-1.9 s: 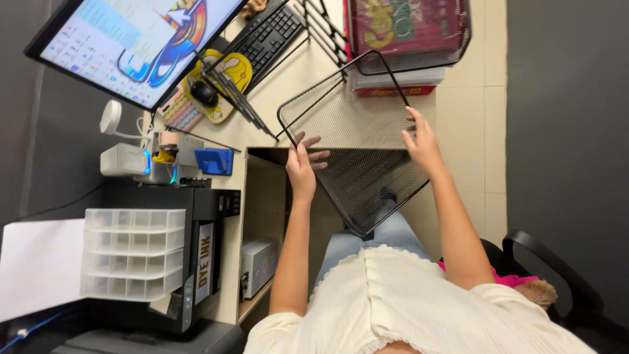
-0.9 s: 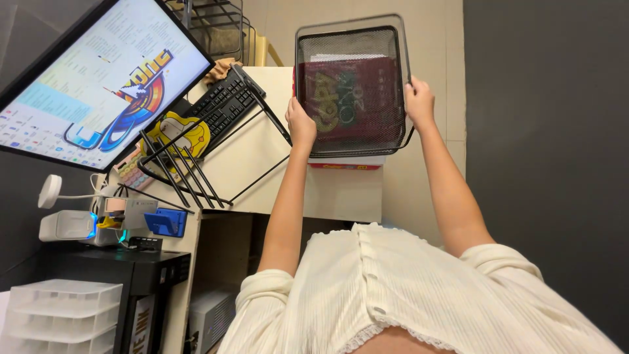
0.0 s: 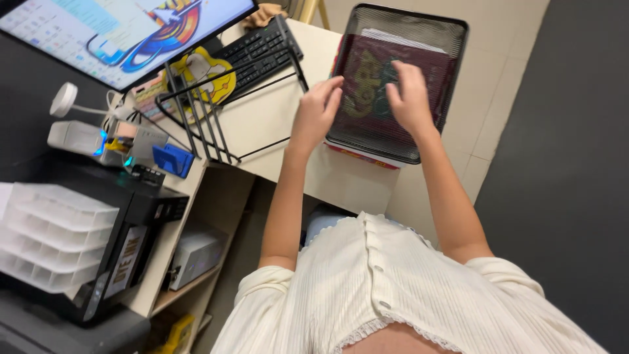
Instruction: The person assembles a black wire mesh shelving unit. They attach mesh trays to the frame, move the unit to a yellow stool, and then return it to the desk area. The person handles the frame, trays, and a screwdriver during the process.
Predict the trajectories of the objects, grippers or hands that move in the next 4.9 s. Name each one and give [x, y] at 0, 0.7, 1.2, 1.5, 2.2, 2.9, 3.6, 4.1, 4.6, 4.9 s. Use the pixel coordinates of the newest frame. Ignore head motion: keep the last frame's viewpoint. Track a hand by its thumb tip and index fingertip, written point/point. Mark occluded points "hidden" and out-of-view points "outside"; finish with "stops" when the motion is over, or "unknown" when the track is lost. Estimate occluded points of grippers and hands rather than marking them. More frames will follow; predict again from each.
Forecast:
black wire rack frame: [231, 98] [233, 119] [219, 208] [207, 301] outside outside outside outside outside outside
left hand: [338, 88]/[339, 76] [157, 124]/[141, 115] [153, 260]/[150, 260] outside outside outside outside outside outside outside
right hand: [390, 85]/[396, 61] [277, 82]/[277, 65] [224, 160]/[218, 149] [174, 266]/[162, 260] outside outside outside outside outside outside

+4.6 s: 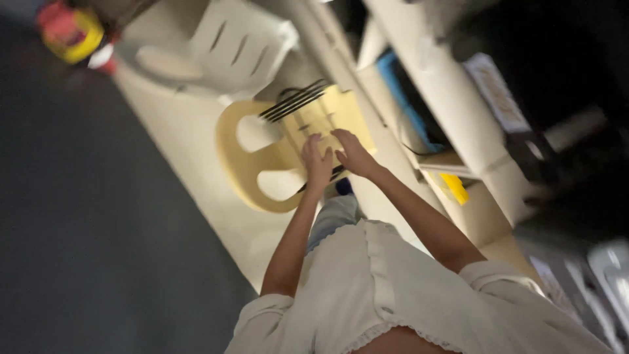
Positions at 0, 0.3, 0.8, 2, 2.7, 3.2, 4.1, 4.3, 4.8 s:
left hand: [331, 150]/[319, 135] [415, 174]/[420, 155] [541, 349]/[568, 352] outside outside outside outside outside outside
right hand: [338, 153]/[334, 130] [425, 184]/[435, 161] outside outside outside outside outside outside outside

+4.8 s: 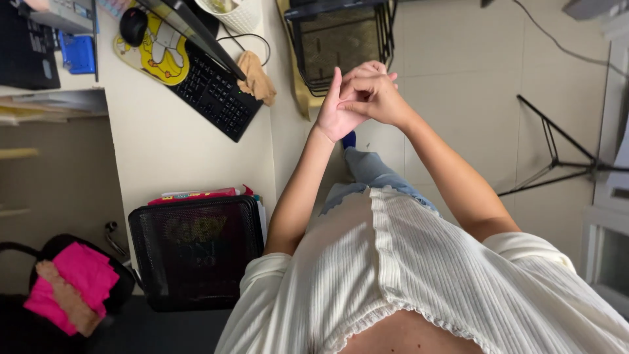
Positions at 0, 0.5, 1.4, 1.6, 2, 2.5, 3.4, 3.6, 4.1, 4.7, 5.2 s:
black mesh tray: [339, 41] [339, 41] [343, 24] [342, 22] [346, 40] [348, 68] [332, 121] [300, 150] [189, 236] [175, 268] [185, 264]
left hand: [331, 66]/[382, 66] [293, 44]/[323, 43] [307, 76]/[304, 70] [306, 77]/[297, 69] [308, 87]/[300, 80] [309, 121]/[303, 112] [268, 173]/[261, 160] [228, 213]/[224, 200] [208, 333]/[194, 311] [170, 318]/[160, 311] [187, 297]/[165, 314]
right hand: [342, 110]/[344, 99] [303, 65]/[302, 61] [347, 55]/[344, 38] [391, 45]/[401, 33] [394, 64]/[396, 64] [394, 98]/[398, 92] [397, 106]/[383, 111] [367, 135]/[356, 139] [256, 251]/[254, 244] [264, 280]/[253, 265] [251, 256]/[252, 252]

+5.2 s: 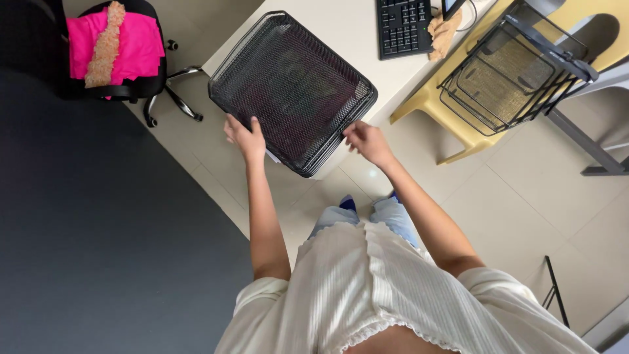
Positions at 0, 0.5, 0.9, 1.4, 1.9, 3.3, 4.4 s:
stack of black mesh trays: [294, 95] [295, 93] [301, 79] outside outside [324, 4] outside
left hand: [254, 119]/[228, 112] [277, 140]/[245, 128] [274, 124]/[260, 107] [287, 7]/outside [288, 43]/[274, 35] [280, 22]/[276, 8] [464, 108]/[471, 96]
right hand: [348, 131]/[349, 131] [359, 80]/[359, 67] [359, 55]/[370, 60] outside outside [366, 34]/[375, 33] [472, 107]/[480, 90]

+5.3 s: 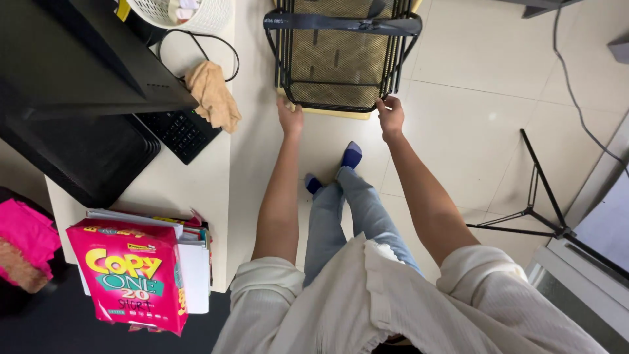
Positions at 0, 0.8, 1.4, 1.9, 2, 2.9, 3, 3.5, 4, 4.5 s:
black mesh tray: [339, 49] [329, 77] [313, 153] [220, 244] [209, 254] [8, 150] [1, 133] [56, 123] [59, 134] [79, 145]
left hand: [298, 103]/[281, 92] [286, 137]/[287, 130] [262, 207]/[266, 199] [129, 292]/[140, 278] [110, 305]/[118, 290] [68, 210]/[36, 206] [56, 198]/[25, 193] [64, 186]/[51, 178] [77, 196]/[64, 191] [96, 207]/[88, 197]
right hand: [377, 98]/[385, 97] [367, 140]/[371, 125] [348, 218]/[352, 203] [303, 201]/[320, 178] [275, 208]/[278, 184] [86, 180]/[93, 174] [78, 171]/[86, 165] [128, 130]/[126, 118] [148, 149]/[143, 131] [153, 191]/[134, 170]

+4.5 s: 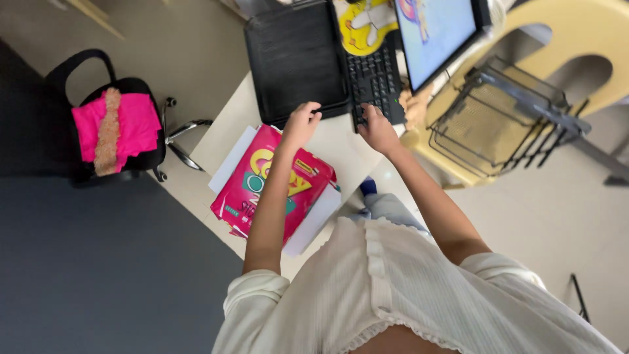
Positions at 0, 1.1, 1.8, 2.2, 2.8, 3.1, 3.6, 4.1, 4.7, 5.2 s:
black mesh tray: [491, 123] [491, 123] [490, 142] [491, 139] [493, 141] [493, 141] [497, 135] [497, 134] [496, 139] [497, 142]
left hand: [319, 113]/[316, 104] [453, 150]/[450, 137] [438, 137]/[437, 125] [441, 132]/[438, 117] [439, 138]/[440, 119] [440, 137]/[437, 126] [441, 132]/[441, 119] [445, 129]/[444, 118] [448, 132]/[447, 116] [447, 134]/[450, 115]
right hand: [361, 126]/[364, 104] [517, 182]/[518, 180] [511, 170]/[509, 171] [507, 167]/[517, 162] [504, 174]/[530, 160] [508, 169]/[518, 164] [508, 171]/[527, 160] [511, 167]/[528, 160] [513, 166]/[530, 160] [513, 174]/[537, 156]

